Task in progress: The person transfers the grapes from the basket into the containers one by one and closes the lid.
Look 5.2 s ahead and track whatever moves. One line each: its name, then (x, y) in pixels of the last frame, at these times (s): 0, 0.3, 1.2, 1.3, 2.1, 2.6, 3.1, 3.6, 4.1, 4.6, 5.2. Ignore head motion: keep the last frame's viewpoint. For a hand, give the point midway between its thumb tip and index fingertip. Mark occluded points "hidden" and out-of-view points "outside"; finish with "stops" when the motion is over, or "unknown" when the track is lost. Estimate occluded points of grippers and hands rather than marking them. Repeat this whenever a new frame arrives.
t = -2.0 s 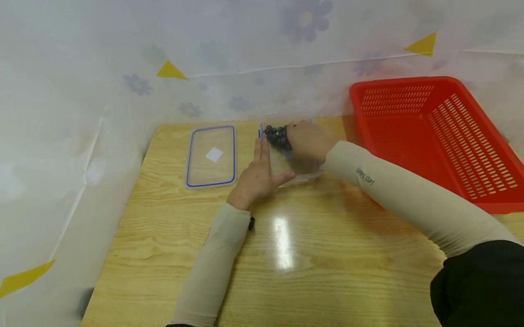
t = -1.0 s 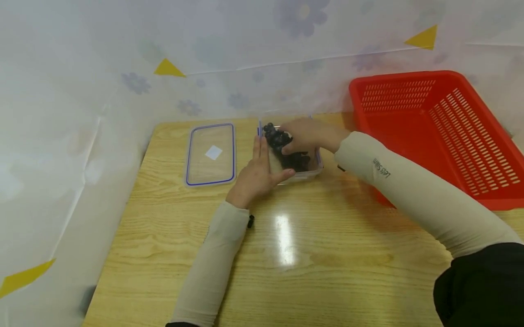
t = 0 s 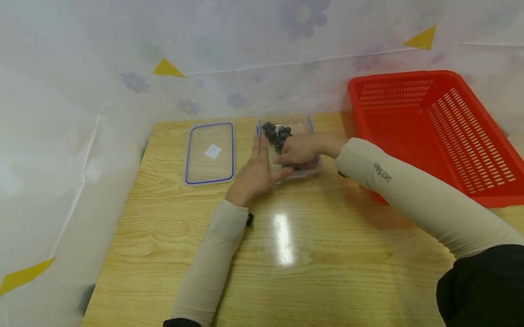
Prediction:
clear plastic lid with blue rim: (211, 153) (211, 153) (211, 153) (211, 153) (211, 154) (210, 151) (205, 144) (208, 127) (210, 109) (217, 94) (244, 93)
left hand: (280, 152) (277, 147) (223, 141) (213, 140) (198, 144) (191, 137) (185, 133) (185, 123) (188, 112) (193, 110) (205, 116)
right hand: (286, 163) (290, 133) (244, 122) (233, 127) (222, 134) (230, 126) (229, 126) (234, 111) (244, 92) (257, 84) (287, 91)

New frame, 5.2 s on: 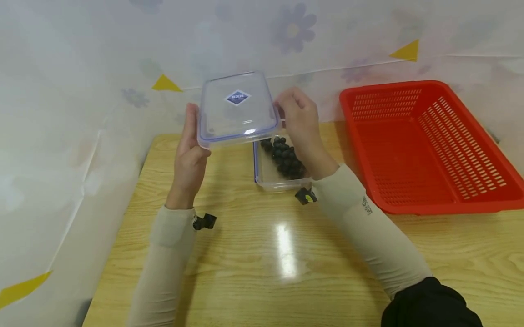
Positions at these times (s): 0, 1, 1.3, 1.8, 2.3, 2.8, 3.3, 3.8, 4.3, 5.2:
clear plastic lid with blue rim: (238, 105) (271, 117) (278, 127) (281, 139) (282, 144) stops
left hand: (202, 127) (239, 130) (248, 131) (258, 139) (260, 143) (259, 146) stops
right hand: (279, 103) (300, 111) (309, 120) (313, 129) (312, 133) (311, 134) (308, 137) (305, 140) (311, 143) (310, 140)

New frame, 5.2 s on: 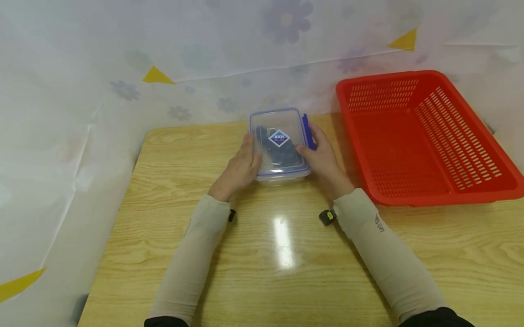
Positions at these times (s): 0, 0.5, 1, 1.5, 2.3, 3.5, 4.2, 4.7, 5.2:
right hand: (306, 133) (306, 132) (308, 132) (306, 132) (298, 126) unknown

